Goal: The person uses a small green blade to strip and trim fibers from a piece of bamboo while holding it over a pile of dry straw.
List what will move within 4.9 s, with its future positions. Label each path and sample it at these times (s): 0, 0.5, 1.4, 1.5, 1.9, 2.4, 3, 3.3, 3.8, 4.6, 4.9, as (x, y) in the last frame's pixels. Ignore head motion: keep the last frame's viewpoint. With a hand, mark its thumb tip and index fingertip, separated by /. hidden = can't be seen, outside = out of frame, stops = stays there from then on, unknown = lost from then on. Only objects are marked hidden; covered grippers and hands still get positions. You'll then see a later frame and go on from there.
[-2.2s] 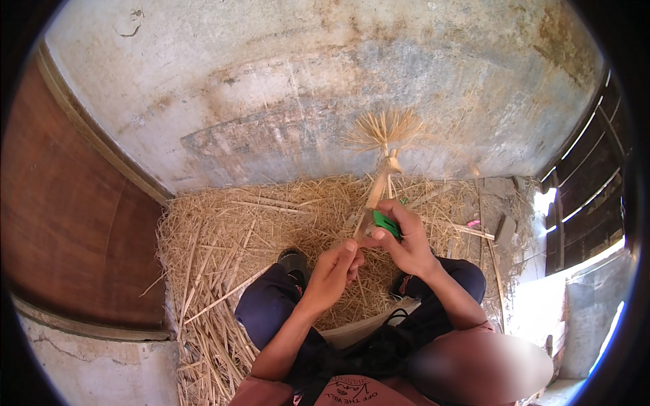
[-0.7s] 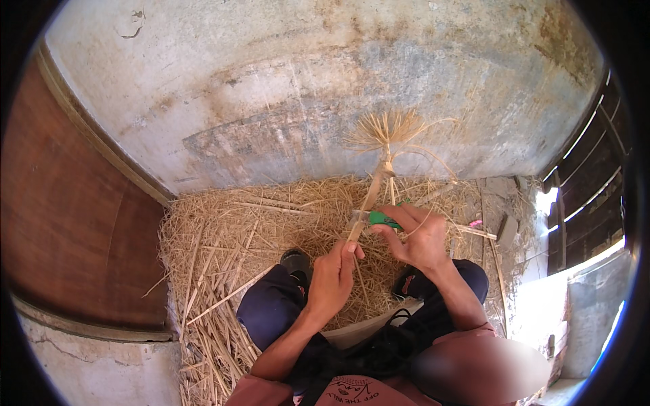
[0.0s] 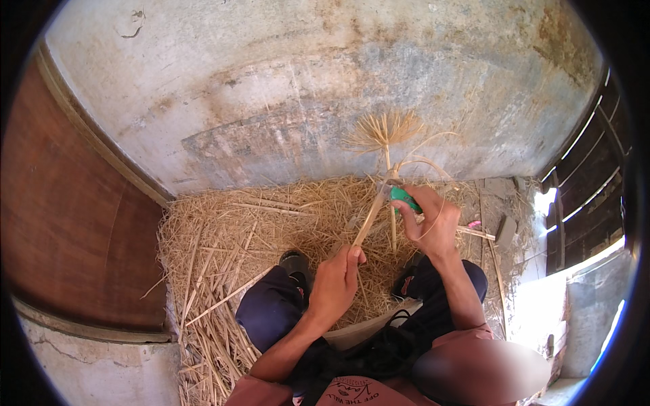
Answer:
flat bamboo strip: (372, 215) (370, 216) (372, 212) (372, 212) (375, 217) (365, 213) (373, 224) (364, 219) (358, 216) (360, 215) (364, 216)
green utility knife: (404, 198) (404, 197) (421, 209) (422, 207) (435, 197) (441, 192) (416, 206) (403, 216) (378, 234) (385, 222) (396, 212)
left hand: (355, 250)/(358, 260) (355, 248)/(363, 264) (356, 246)/(352, 237) (358, 247)/(352, 238) (355, 249)/(353, 238) (347, 244)/(362, 245) (363, 249)/(368, 249) (355, 246)/(359, 252) (351, 244)/(355, 252) (352, 246)/(354, 260) (354, 248)/(356, 261)
right hand: (395, 201)/(404, 190) (395, 197)/(402, 187) (410, 197)/(408, 178) (411, 200)/(408, 180) (406, 196)/(408, 187) (417, 190)/(414, 174) (382, 211)/(384, 206) (383, 225)/(385, 207) (369, 243)/(373, 224) (376, 230)/(384, 214) (386, 216)/(392, 201)

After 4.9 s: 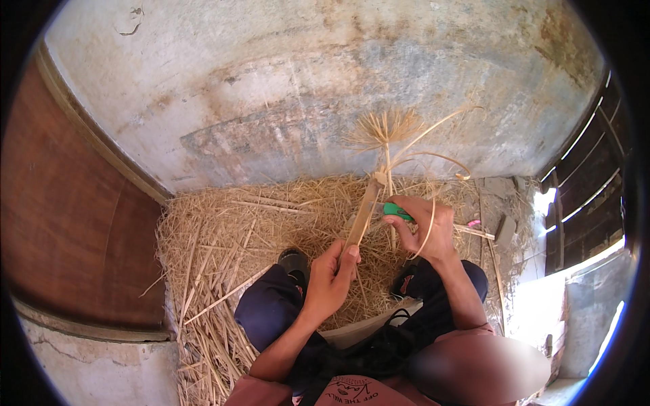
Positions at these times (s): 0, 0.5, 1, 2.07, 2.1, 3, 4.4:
green utility knife: (396, 211) (403, 203) (400, 214) (398, 208) (397, 208) (421, 196) (419, 200)
left hand: (354, 247)/(356, 261) (356, 247)/(359, 265) (357, 247)/(357, 264) (353, 249)/(346, 260) (354, 251)/(346, 261) (357, 248)/(341, 253) (358, 248)/(352, 256)
right hand: (386, 215)/(393, 200) (394, 206)/(395, 192) (387, 219)/(385, 211) (382, 217)/(388, 204) (385, 211)/(391, 198) (400, 195)/(394, 191) (417, 198)/(410, 203)

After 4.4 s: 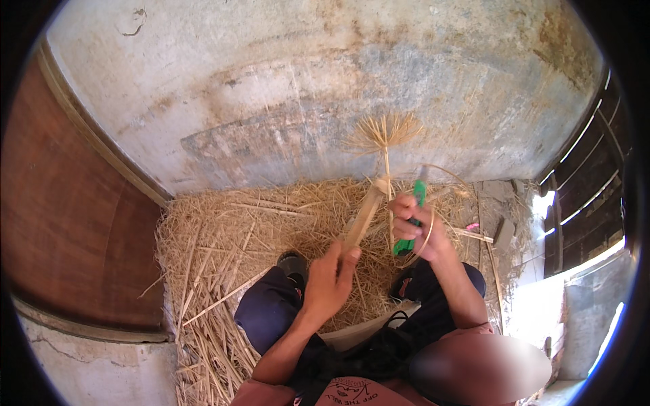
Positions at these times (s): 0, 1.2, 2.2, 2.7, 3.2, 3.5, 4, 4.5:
flat bamboo strip: (363, 220) (353, 231) (357, 176) (365, 179) (374, 176) (376, 173) (368, 175) (363, 178)
green utility knife: (416, 203) (393, 229) (395, 220) (399, 221) (381, 238) (374, 241) stops
left hand: (356, 250)/(350, 258) (348, 249)/(346, 239) (347, 242)/(343, 228) (345, 243)/(353, 230) (339, 242)/(347, 235) (344, 248)/(341, 234) (337, 250)/(335, 237) (337, 253)/(333, 240)
right hand: (415, 201)/(407, 206) (387, 230)/(374, 207) (365, 227)/(365, 224) (383, 219)/(379, 203) (371, 249)/(376, 229) (366, 252)/(370, 231) (360, 252)/(364, 234) (361, 249)/(365, 231)

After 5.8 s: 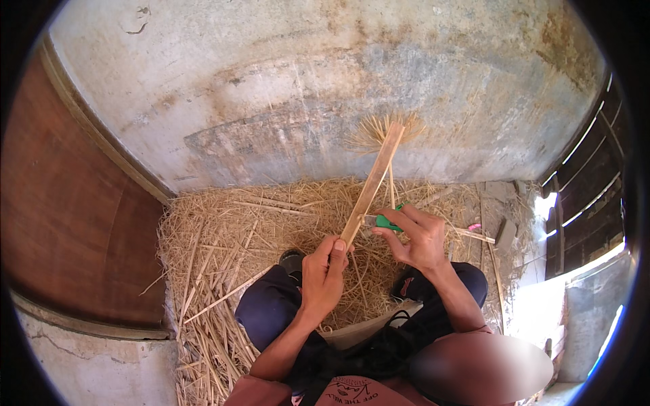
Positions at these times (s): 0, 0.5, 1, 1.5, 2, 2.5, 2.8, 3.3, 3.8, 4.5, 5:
flat bamboo strip: (371, 188) (372, 188) (376, 192) (369, 208) (372, 190) (370, 185) (368, 182) (368, 190) (371, 198) (381, 210) (370, 194)
green utility knife: (387, 222) (395, 211) (407, 201) (483, 165) (407, 190) (391, 220) (377, 237) (376, 236) (396, 212) (428, 184) (449, 172)
left hand: (342, 239)/(349, 248) (342, 244)/(347, 251) (343, 246)/(349, 254) (340, 250)/(349, 259) (346, 245)/(355, 244) (346, 243)/(360, 245) (345, 242)/(358, 249) (343, 241)/(353, 255) (346, 246)/(353, 261) (350, 254)/(355, 268) (341, 249)/(351, 257)
right hand: (376, 229)/(382, 213) (385, 216)/(390, 200) (396, 203)/(402, 189) (469, 156)/(474, 156) (404, 193)/(404, 190) (384, 227)/(380, 213) (367, 249)/(368, 227) (368, 245)/(371, 227) (384, 222)/(389, 206) (418, 185)/(422, 175) (438, 168)/(434, 169)

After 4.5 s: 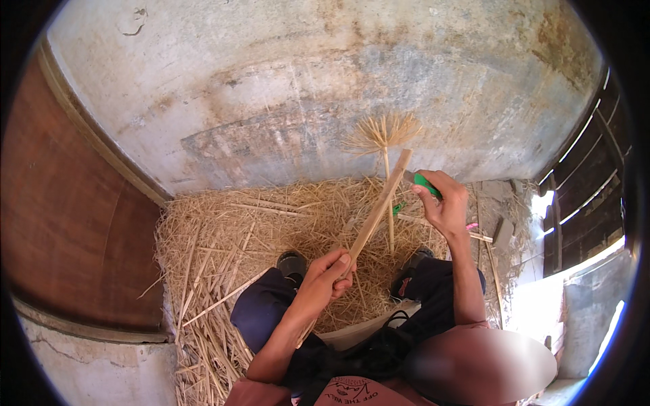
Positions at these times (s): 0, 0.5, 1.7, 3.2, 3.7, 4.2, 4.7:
flat bamboo strip: (378, 210) (367, 194) (377, 210) (363, 203) (365, 203) (377, 217) (373, 211)
green utility knife: (425, 184) (445, 172) (409, 206) (380, 223) (385, 217) (421, 184) (428, 184)
left hand: (348, 254)/(353, 269) (339, 250)/(349, 258) (374, 263)/(380, 247) (349, 251)/(347, 237) (349, 251)/(347, 236) (356, 260)/(356, 243) (356, 260)/(352, 239)
right hand: (415, 185)/(418, 175) (434, 168)/(431, 169) (394, 213)/(396, 201) (371, 231)/(379, 218) (378, 222)/(382, 211) (412, 185)/(417, 179) (422, 178)/(424, 182)

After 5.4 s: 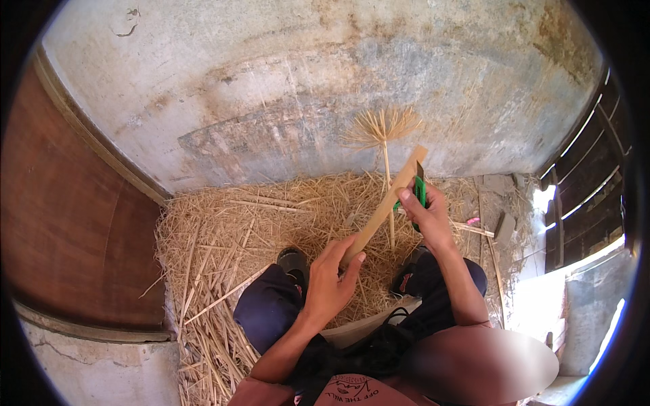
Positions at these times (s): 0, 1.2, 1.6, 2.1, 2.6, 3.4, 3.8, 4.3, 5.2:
flat bamboo strip: (382, 211) (364, 195) (370, 198) (367, 193) (367, 198) (364, 207) (363, 209) (372, 222) (373, 235)
green utility knife: (419, 192) (370, 229) (386, 216) (371, 229) (385, 214) (385, 219) (387, 217) (451, 164) (404, 207)
left hand: (361, 256)/(354, 234) (345, 246)/(348, 229) (348, 247)/(351, 231) (343, 245)/(346, 230) (346, 246)/(348, 229) (355, 249)/(351, 229) (351, 246)/(347, 229) (352, 255)/(352, 240) (359, 254)/(369, 270)
right hand: (400, 191)/(394, 190) (364, 235)/(372, 223) (377, 222)/(383, 210) (363, 236)/(370, 224) (377, 218)/(383, 207) (376, 227)/(385, 215) (379, 224)/(388, 213) (442, 159)/(446, 159) (382, 212)/(374, 209)

